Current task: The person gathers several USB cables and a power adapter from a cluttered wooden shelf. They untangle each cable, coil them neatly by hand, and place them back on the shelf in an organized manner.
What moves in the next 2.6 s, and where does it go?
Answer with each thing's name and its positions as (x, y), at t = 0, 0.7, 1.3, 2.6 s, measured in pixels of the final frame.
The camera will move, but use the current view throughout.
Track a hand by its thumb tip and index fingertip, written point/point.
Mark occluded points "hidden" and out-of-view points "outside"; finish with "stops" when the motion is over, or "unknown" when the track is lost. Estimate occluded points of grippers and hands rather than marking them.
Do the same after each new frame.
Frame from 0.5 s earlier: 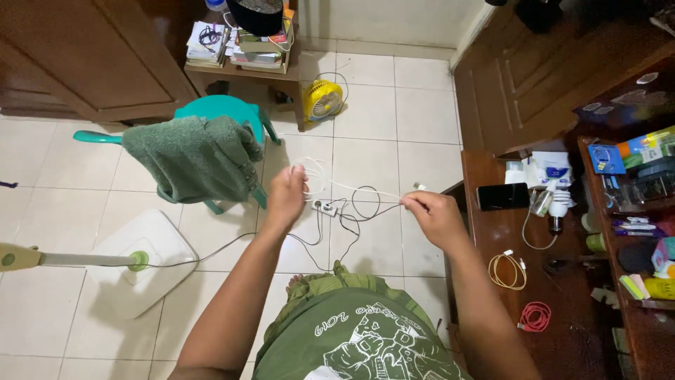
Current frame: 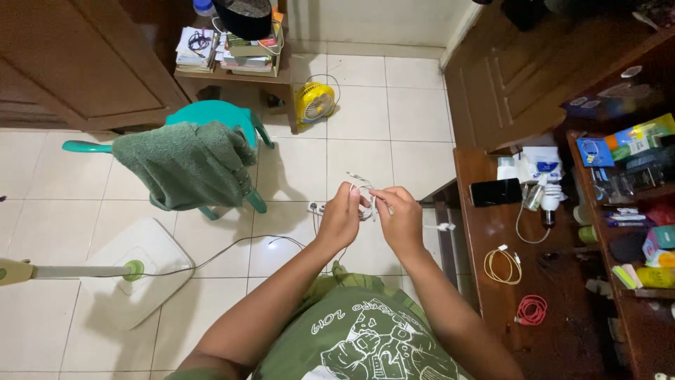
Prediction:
white USB cable: (364, 201) (366, 196) (451, 230) (516, 217)
left hand: (360, 191)/(358, 196) (364, 184)/(364, 189) (429, 229)/(432, 216) (508, 211)/(497, 189)
right hand: (376, 200)/(374, 191) (422, 220)/(419, 209) (472, 230)/(457, 236) (517, 219)/(540, 214)

